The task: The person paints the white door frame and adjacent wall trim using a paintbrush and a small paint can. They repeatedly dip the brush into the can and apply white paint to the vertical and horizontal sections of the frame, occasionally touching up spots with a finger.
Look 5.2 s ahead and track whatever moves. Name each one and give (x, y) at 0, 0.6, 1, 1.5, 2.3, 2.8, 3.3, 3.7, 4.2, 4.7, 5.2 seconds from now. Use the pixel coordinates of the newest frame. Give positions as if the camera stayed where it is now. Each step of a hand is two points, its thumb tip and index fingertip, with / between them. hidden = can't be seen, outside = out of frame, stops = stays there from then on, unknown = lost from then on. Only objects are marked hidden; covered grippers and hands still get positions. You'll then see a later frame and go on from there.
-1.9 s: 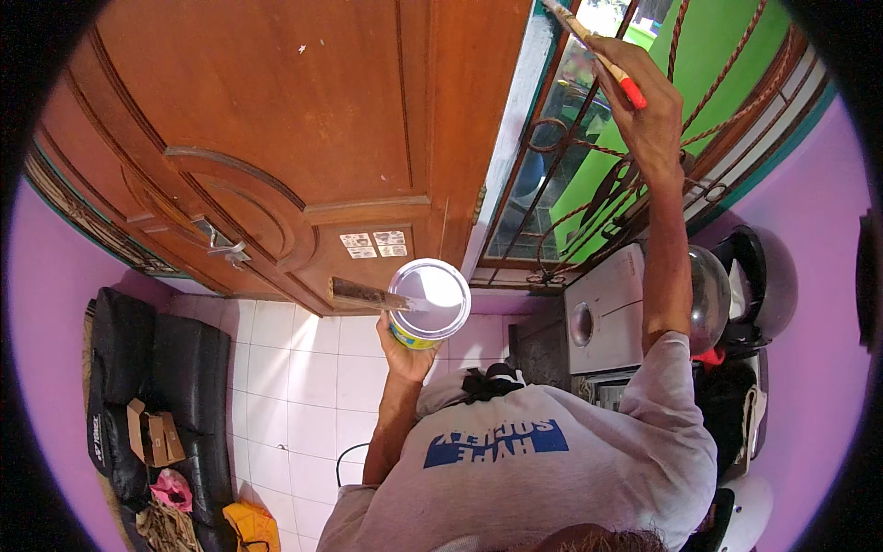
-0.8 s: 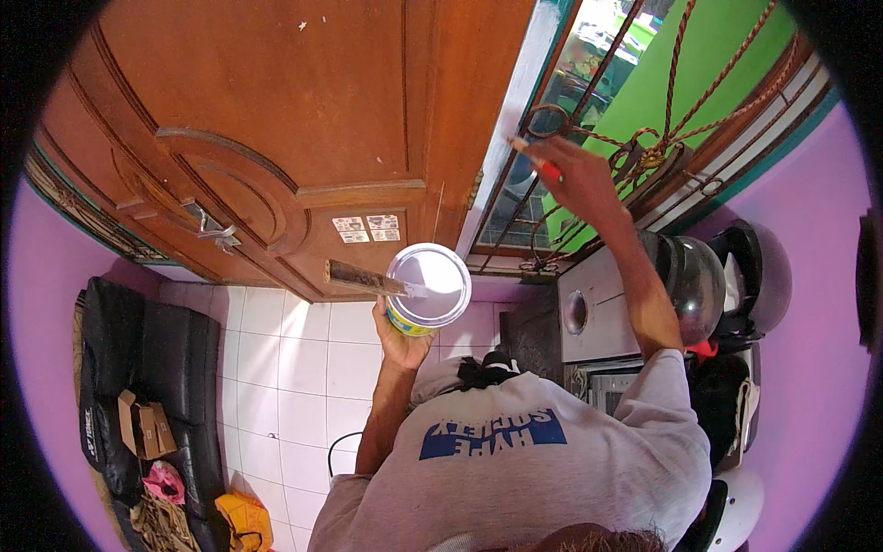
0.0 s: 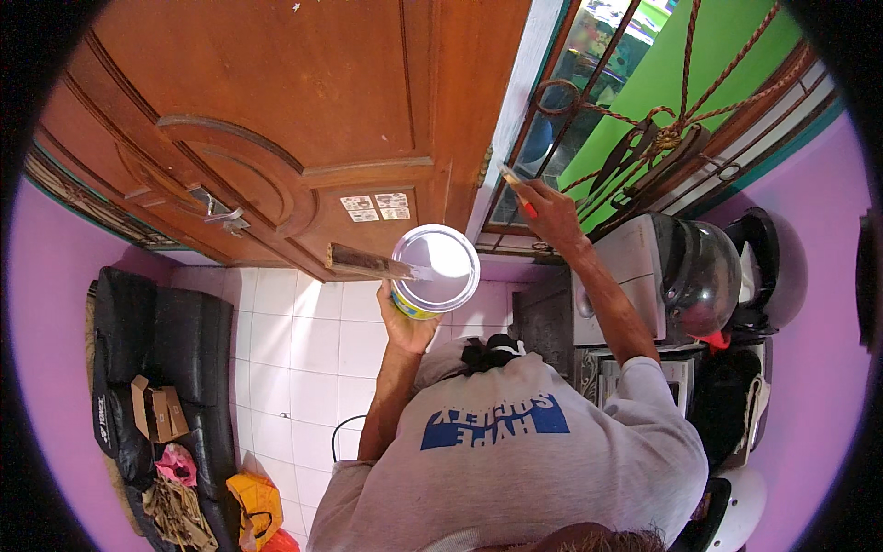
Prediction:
small paint can: (433, 272) (433, 275) (435, 275) (433, 276) (431, 280) (424, 276) (434, 275) (423, 282) (415, 310) (434, 333) (470, 340)
paintbrush with red-tipped handle: (517, 190) (516, 186) (545, 145) (535, 162) (529, 178) (515, 184) (597, 34) (612, 102) (537, 287) (542, 298) (556, 347)
wooden stirring stick: (375, 264) (374, 265) (375, 265) (373, 267) (370, 270) (363, 269) (380, 263) (368, 276) (361, 294) (369, 317) (414, 312)
left hand: (381, 278)/(417, 257) (380, 282)/(416, 261) (381, 282)/(418, 261) (382, 283)/(417, 263) (378, 284)/(414, 263) (374, 280)/(409, 260) (383, 278)/(418, 259) (372, 281)/(405, 260) (373, 288)/(416, 281) (388, 321)/(436, 307) (413, 341)/(457, 322)
right hand: (525, 197)/(516, 178) (521, 202)/(515, 185) (537, 165)/(540, 143) (531, 173)/(533, 155) (524, 186)/(527, 169) (517, 193)/(515, 177) (603, 44)/(598, 26) (610, 119)/(615, 99) (564, 297)/(545, 294) (570, 308)/(555, 292) (552, 341)/(559, 326)

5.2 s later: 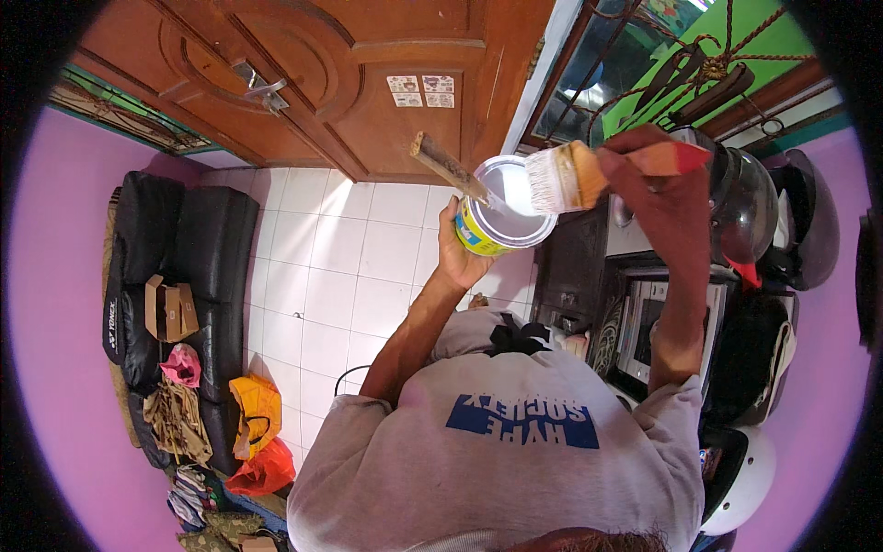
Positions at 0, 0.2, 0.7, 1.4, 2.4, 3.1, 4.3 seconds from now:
small paint can: (506, 207) (499, 207) (473, 198) (458, 162) (463, 149) (446, 161) (449, 161)
paintbrush with red-tipped handle: (607, 171) (562, 172) (502, 162) (525, 139) hidden hidden (684, 6)
wooden stirring stick: (453, 170) (452, 170) (429, 163) (403, 124) (388, 147) (372, 164) (368, 161)
left hand: (448, 198)/(495, 188) (440, 197)/(487, 189) (412, 188)/(457, 179) (398, 162)/(446, 150) (424, 157)/(466, 127) (407, 167)/(448, 136) (408, 160)/(453, 132)
right hand: (603, 157)/(609, 154) (548, 165)/(560, 163) (492, 156)/(504, 154) (552, 128)/(527, 126) unknown

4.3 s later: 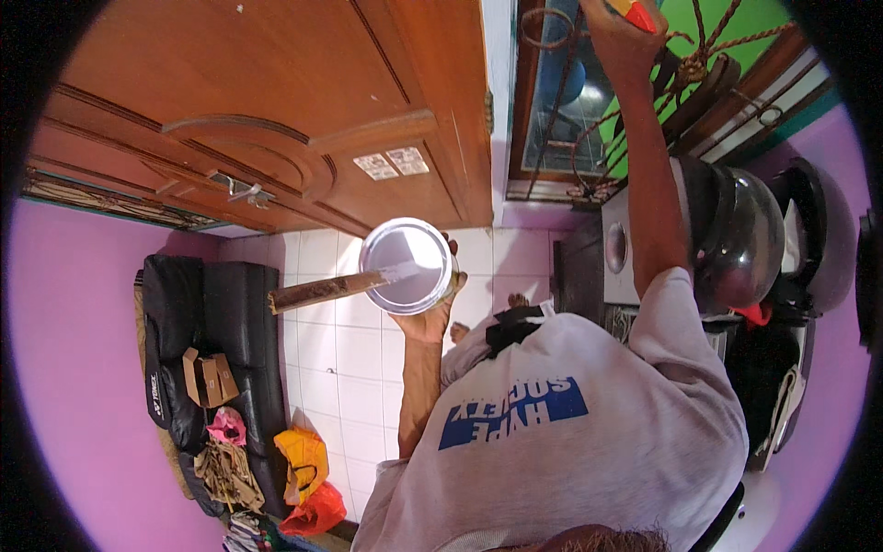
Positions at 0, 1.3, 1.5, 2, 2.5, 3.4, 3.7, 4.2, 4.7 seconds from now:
small paint can: (408, 268) (404, 272) (407, 273) (410, 269) (414, 266) (430, 261) (432, 262) (444, 280) (470, 284)
paintbrush with red-tipped handle: (624, 7) (545, 67) (556, 20) (543, 52) (535, 107) outside outside (511, 214) (468, 252)
wooden stirring stick: (334, 288) (333, 294) (336, 295) (339, 289) (345, 287) (364, 277) (366, 279) (393, 288) (435, 289)
left hand: (369, 277)/(407, 236) (363, 284)/(400, 242) (368, 285)/(404, 243) (367, 280)/(407, 238) (368, 280)/(406, 237) (385, 275)/(422, 240) (387, 277)/(420, 242) (396, 275)/(425, 259) (441, 276)/(462, 266)
right hand: outside (541, 72)/(543, 54) (549, 36)/(561, 13) (542, 57)/(542, 40) (529, 107)/(531, 93) outside outside (551, 220)/(544, 212) (475, 271)/(469, 259)

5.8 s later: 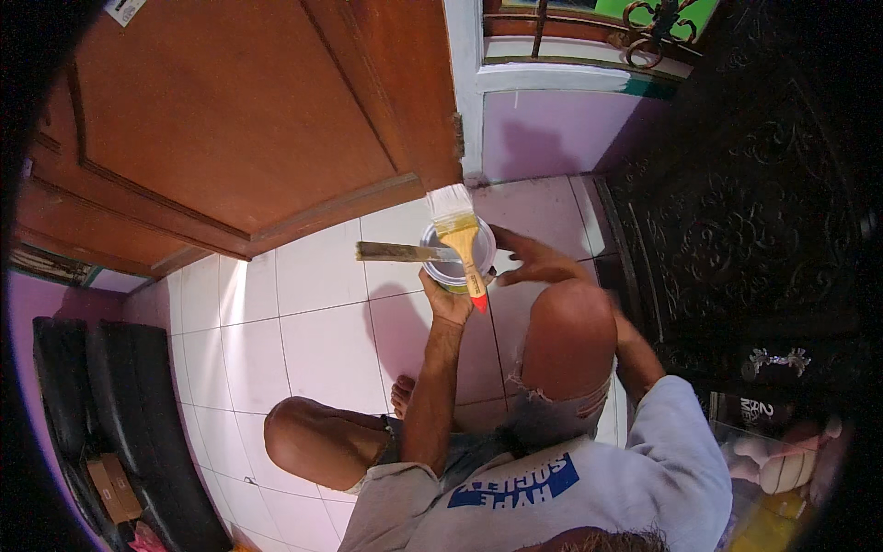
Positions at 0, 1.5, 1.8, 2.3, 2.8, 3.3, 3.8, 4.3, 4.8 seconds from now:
small paint can: (457, 251) (461, 285) (456, 286) (457, 284) (457, 285) stops
wooden stirring stick: (403, 253) (433, 282) stops
left hand: (421, 261)/(450, 233) (440, 292)/(442, 282) (441, 302)/(441, 292) (449, 308)/(446, 290) (447, 305)/(445, 290) stops
right hand: (498, 284)/(487, 226) (506, 141)/(518, 131) (494, 123)/(512, 120) (488, 106)/(496, 104) (509, 130)/(515, 114) (609, 116)/(630, 102) (606, 115)/(635, 97) (602, 111)/(638, 94) (595, 117)/(625, 102)

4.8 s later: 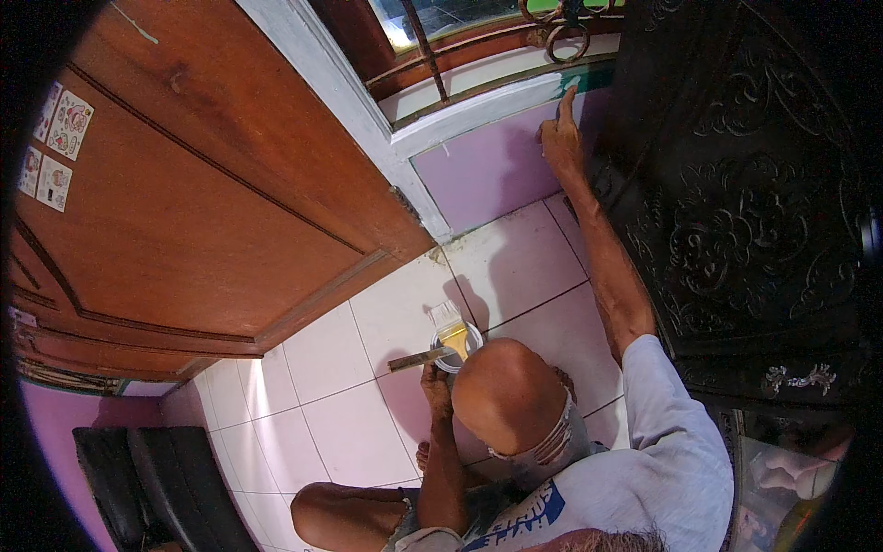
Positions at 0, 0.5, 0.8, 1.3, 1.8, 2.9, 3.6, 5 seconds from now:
right hand: (545, 126)/(572, 96) (573, 99)/(600, 74) (554, 112)/(574, 85) (549, 118)/(573, 87) (543, 137)/(544, 107) (491, 163)/(465, 159) (503, 136)/(460, 141) (509, 136)/(464, 141)

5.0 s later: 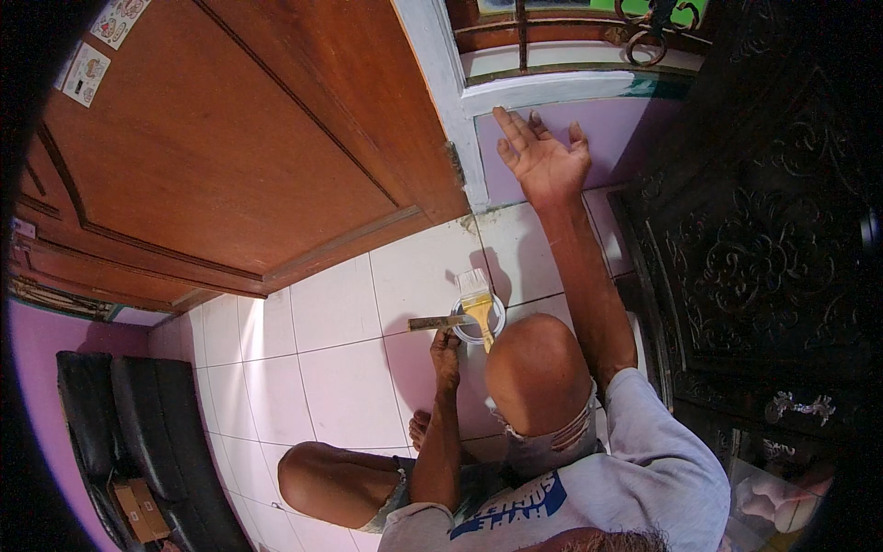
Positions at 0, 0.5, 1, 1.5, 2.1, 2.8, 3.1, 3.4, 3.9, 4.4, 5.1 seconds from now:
right hand: (574, 120)/(531, 115) (582, 160)/(558, 156) (588, 140)/(586, 124) (613, 116)/(647, 93) (596, 125)/(618, 97) (602, 129)/(624, 97) (596, 125)/(608, 103) (608, 127)/(622, 102) (639, 163)/(603, 139) (532, 206)/(529, 153) (536, 277)/(529, 271)

